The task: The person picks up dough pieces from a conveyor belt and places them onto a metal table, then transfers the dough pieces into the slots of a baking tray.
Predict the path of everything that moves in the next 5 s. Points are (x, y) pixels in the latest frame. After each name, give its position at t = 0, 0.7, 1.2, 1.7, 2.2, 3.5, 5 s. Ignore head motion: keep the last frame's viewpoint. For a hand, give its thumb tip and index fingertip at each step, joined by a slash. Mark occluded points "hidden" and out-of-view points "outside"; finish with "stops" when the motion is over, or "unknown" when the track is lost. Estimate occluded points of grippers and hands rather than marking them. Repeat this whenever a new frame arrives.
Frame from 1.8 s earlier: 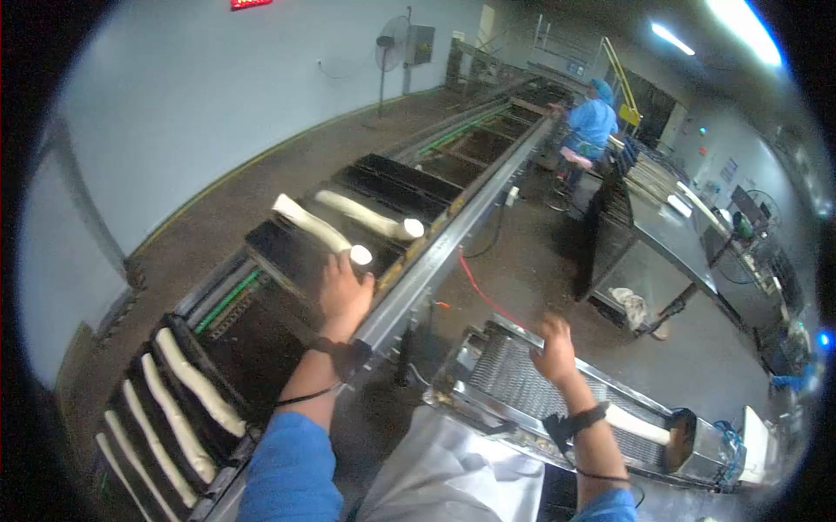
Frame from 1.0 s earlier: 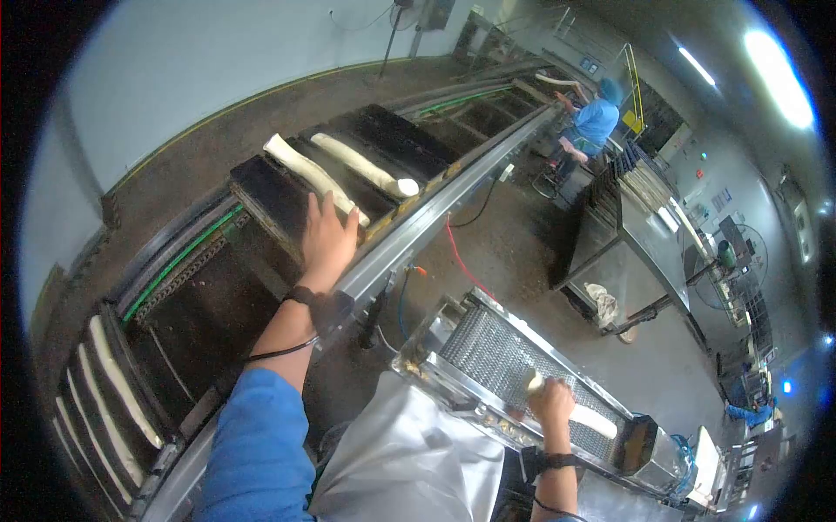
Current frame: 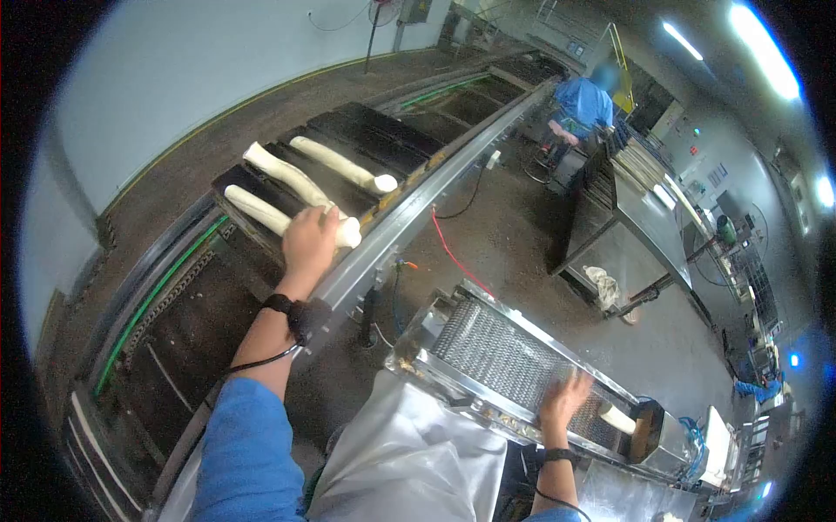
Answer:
long dough log: (287, 176) (287, 176) (287, 176) (287, 176) (287, 176) (189, 298) (117, 410)
long dough log: (285, 222) (297, 228) (288, 229) (277, 224) (229, 241) (146, 320) (146, 320)
long dough log: (620, 420) (611, 411) (588, 402) (567, 400) (560, 345) (259, 228) (259, 228)
long dough log: hidden hidden hidden hidden (618, 438) (602, 420) (187, 306)
left hand: (335, 212)/(323, 207) (342, 219)/(321, 207) (323, 211)/(307, 202) (299, 201)/(279, 188) (279, 222)/(262, 206) (187, 281)/(182, 284) (207, 294)/(191, 283)
right hand: (562, 386)/(578, 365) (578, 407)/(593, 388) (552, 395)/(564, 376) (521, 401)/(535, 386) (565, 317)/(572, 304) (567, 413)/(579, 400) (587, 415)/(596, 395)

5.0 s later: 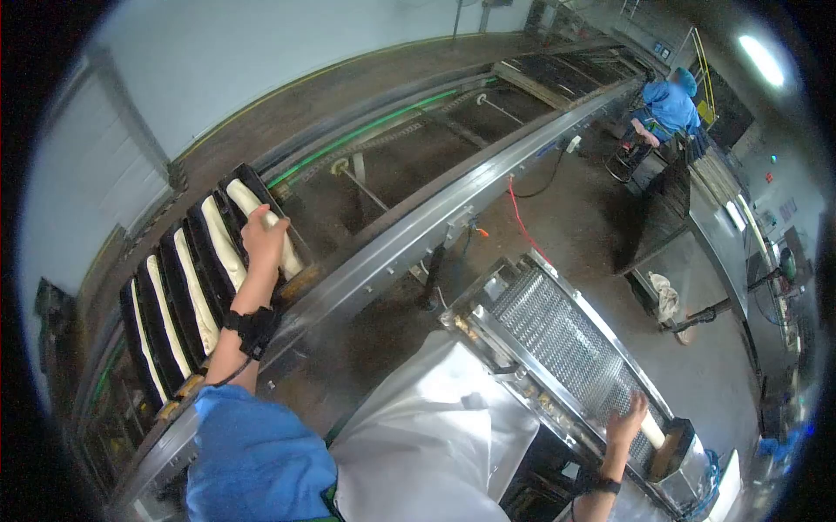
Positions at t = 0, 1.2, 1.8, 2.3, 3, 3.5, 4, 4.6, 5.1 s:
long dough log: (652, 429) outside outside outside outside outside outside outside outside
long dough log: hidden hidden (699, 470) (699, 470) (699, 470) (693, 442) (711, 466) outside outside
left hand: (282, 221)/(268, 211) (446, 229)/(460, 217) (451, 232)/(464, 222) (450, 233)/(460, 223) (454, 236)/(464, 227) (451, 236)/(459, 223) stops
right hand: (622, 411)/(635, 392) outside (603, 511)/(618, 516) (610, 495)/(625, 503) (630, 452)/(649, 457) (616, 389)/(626, 375) (635, 443)/(647, 441) outside outside

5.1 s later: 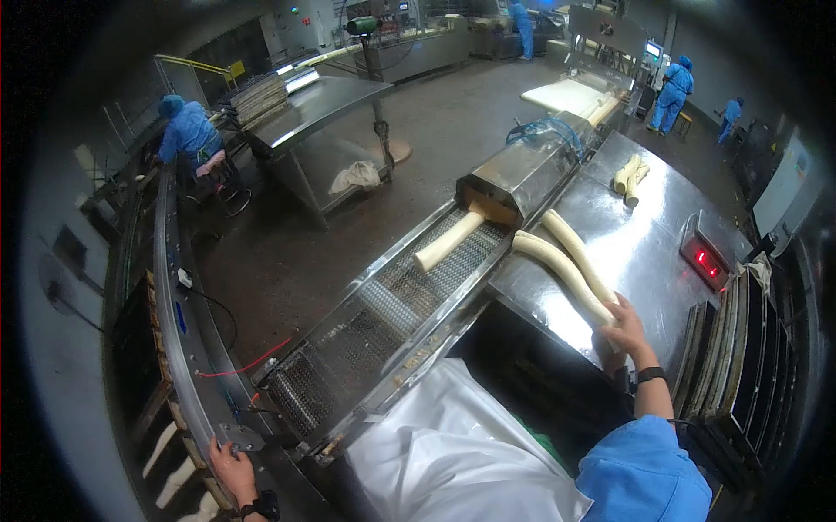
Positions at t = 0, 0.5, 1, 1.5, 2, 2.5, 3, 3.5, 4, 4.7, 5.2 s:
long dough log: (583, 261) (607, 246) (598, 243) (586, 255) (568, 262) (553, 275) (331, 351) (161, 389) (194, 477) stops
long dough log: (567, 270) (575, 268) (572, 269) (567, 268) (557, 270) (544, 277) (450, 357) (179, 447) (212, 513) stops
long dough log: (449, 240) (449, 240) (447, 251) (414, 318) outside outside outside outside outside outside outside
long dough log: hidden hidden hidden hidden (472, 216) (472, 216) (472, 216) (472, 216) (368, 314) (150, 416) (187, 483)
left hand: (236, 456)/(229, 448) (270, 406)/(259, 394) (400, 304)/(382, 287) (393, 356)/(378, 351) (193, 494)/(185, 478) outside (226, 502)/(224, 521) (234, 494)/(227, 516) (233, 496)/(224, 517) (232, 500)/(224, 520) outside
right hand: (601, 328)/(605, 301) (607, 326)/(612, 300) (606, 325)/(610, 298) (600, 324)/(606, 298) (588, 320)/(603, 298) (561, 322)/(576, 295) (481, 299)/(485, 260) (164, 443)/(137, 410) (337, 359)/(329, 343) (148, 407)/(122, 350) (416, 278)/(404, 266)

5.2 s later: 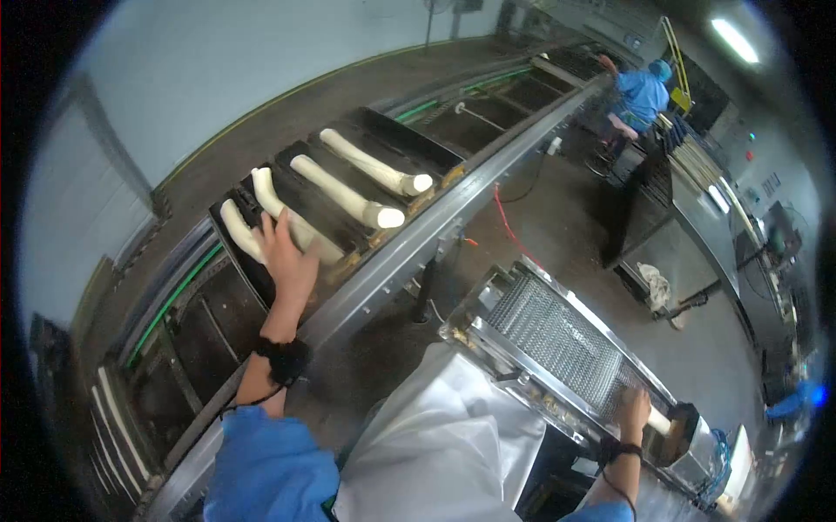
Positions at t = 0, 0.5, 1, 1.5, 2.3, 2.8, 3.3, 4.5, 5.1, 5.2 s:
long dough log: (344, 194) (344, 194) (258, 255) (213, 282) hidden hidden hidden hidden hidden hidden
long dough log: (290, 222) (262, 257) (222, 285) (222, 285) hidden hidden hidden hidden hidden hidden
long dough log: (246, 238) (215, 278) (215, 278) (215, 278) hidden hidden hidden hidden hidden hidden
long dough log: (374, 166) (374, 166) (374, 166) (251, 245) hidden hidden hidden hidden hidden hidden
long dough log: (656, 419) (637, 415) (576, 244) (296, 222) hidden hidden hidden hidden hidden hidden
long dough log: hidden hidden hidden hidden (677, 421) (679, 427) (658, 489) outside stops
left hand: (316, 239)/(282, 211) (264, 225)/(256, 223) (295, 268)/(286, 242) (296, 277)/(288, 249) (244, 300)/(233, 261) (352, 282)/(364, 259) (440, 259)/(457, 245) (448, 251)/(459, 236) (445, 244)/(456, 232) (441, 243)/(453, 230)
right hand: (628, 398)/(637, 386) (617, 404)/(625, 394) (713, 324)/(685, 233) (582, 369)/(584, 311) (621, 391)/(635, 375) (631, 401)/(642, 384) outside (629, 498)/(644, 504) (632, 488)/(647, 494) (635, 482)/(650, 488)

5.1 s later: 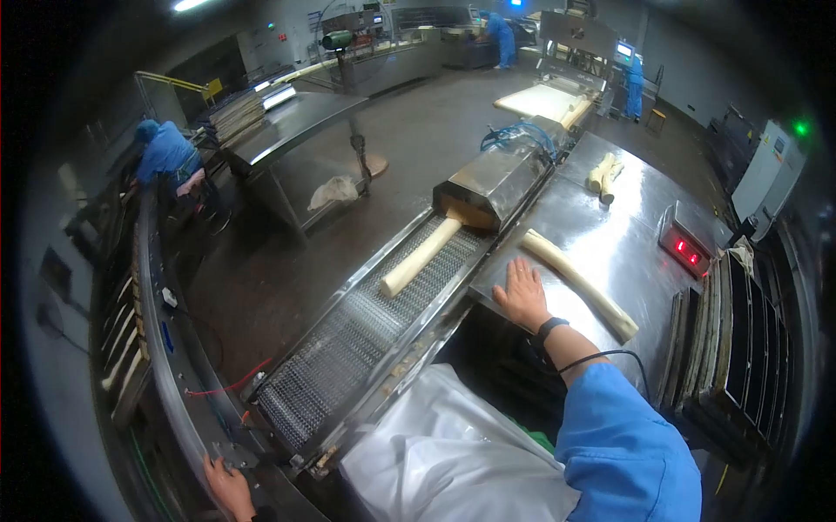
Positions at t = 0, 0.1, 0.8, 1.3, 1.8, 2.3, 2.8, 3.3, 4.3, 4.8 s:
long dough log: (581, 283) (581, 283) (581, 283) (581, 283) (581, 283) (551, 263) (563, 264) (576, 261) (569, 275) (561, 283)
long dough log: (422, 256) (422, 256) (370, 281) (516, 275) (542, 270) (543, 271) (552, 275) (550, 274) (548, 285) (542, 284)
long dough log: hidden hidden hidden (389, 249) (389, 249) (389, 249) (389, 249) (389, 249) (324, 397) outside
left hand: (229, 473)/(220, 463) (229, 474)/(219, 462) (228, 472)/(221, 462) (229, 472)/(223, 464) (230, 473)/(224, 464) (230, 473)/(224, 465) (230, 474)/(225, 466) (288, 396)/(272, 383) (346, 412)/(337, 410) (147, 485)/(140, 470)
right hand: (497, 288)/(514, 262) (490, 285)/(506, 260) (347, 342)/(340, 337) (596, 282)/(599, 274) (570, 304)/(591, 280) (576, 285)/(591, 281) (588, 317)/(596, 291) (587, 324)/(598, 300) (586, 334)/(597, 304) (575, 334)/(589, 300)

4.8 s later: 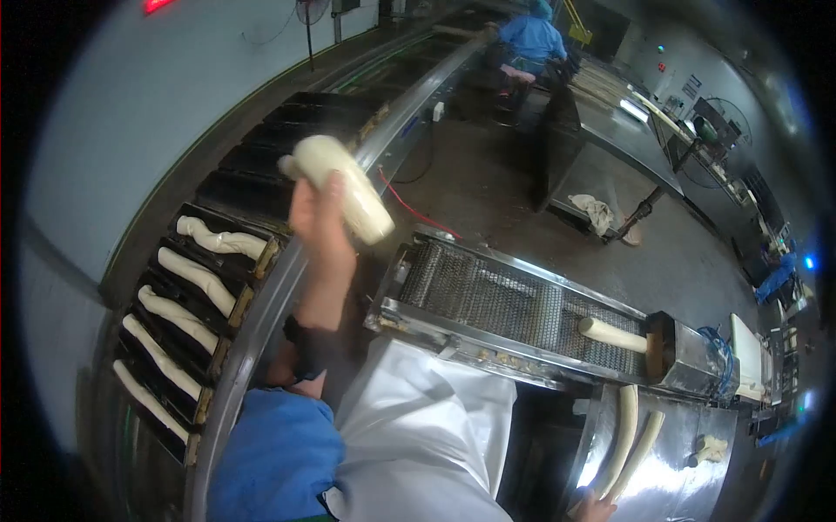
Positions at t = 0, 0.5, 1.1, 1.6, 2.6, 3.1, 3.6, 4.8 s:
long dough log: (639, 454) (483, 357) (265, 191) (242, 237) (202, 284) (186, 303) stops
long dough log: (623, 441) (593, 397) (226, 224) (173, 329) stops
long dough log: (340, 185) (194, 224) (191, 260) (172, 274) (159, 303) stops
long dough log: (614, 335) (614, 335) (614, 335) (547, 306) (223, 266) (206, 295) (208, 296) (201, 279)
long dough log: hidden hidden hidden (462, 302) (462, 302) (569, 311) (525, 306) (233, 248)
left hand: (330, 176)/(333, 162) (254, 208)/(233, 220) (239, 260)/(224, 269) (222, 295)/(200, 290) (221, 296)/(215, 294) (220, 349)/(214, 308) (234, 309)/(222, 304) (247, 293)/(238, 266)
right hand: (588, 488)/(617, 486) (621, 398)/(615, 381) (386, 205)/(380, 167) (473, 295)/(482, 281) (425, 264)/(426, 234) (559, 318)/(565, 299) (510, 315)/(514, 295) (465, 290)/(462, 273)

